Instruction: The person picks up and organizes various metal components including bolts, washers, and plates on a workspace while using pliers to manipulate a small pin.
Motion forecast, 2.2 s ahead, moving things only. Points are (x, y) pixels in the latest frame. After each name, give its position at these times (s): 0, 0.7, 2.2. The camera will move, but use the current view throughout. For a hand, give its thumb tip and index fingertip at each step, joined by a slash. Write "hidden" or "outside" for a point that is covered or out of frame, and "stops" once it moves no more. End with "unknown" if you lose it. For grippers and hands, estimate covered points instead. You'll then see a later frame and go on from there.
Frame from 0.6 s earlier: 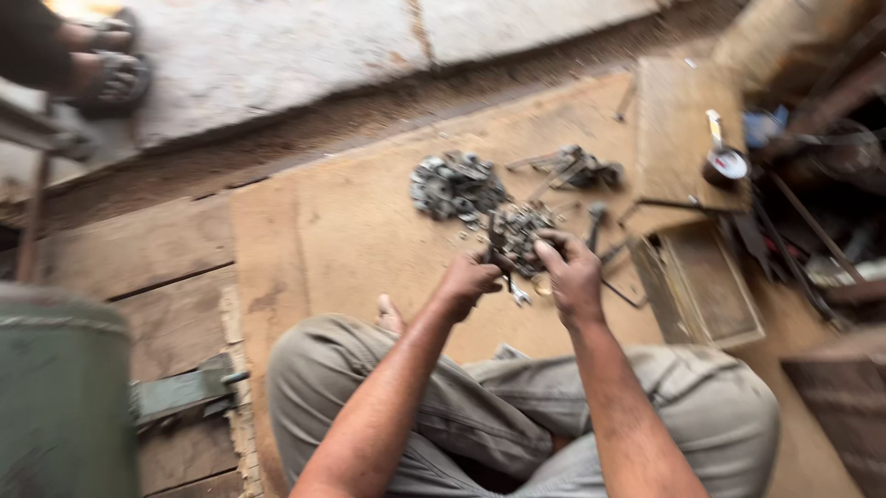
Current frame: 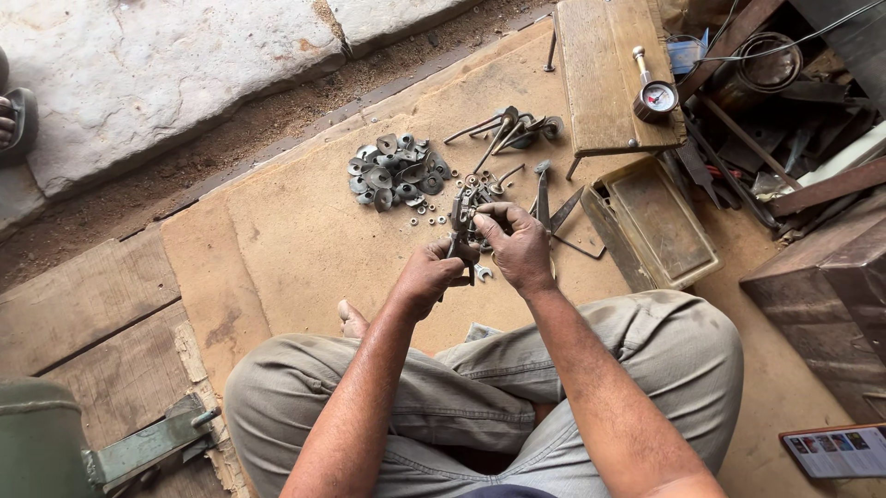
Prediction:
right hand: (479, 218)/(478, 212) (473, 222)/(475, 216) (466, 230)/(461, 238)

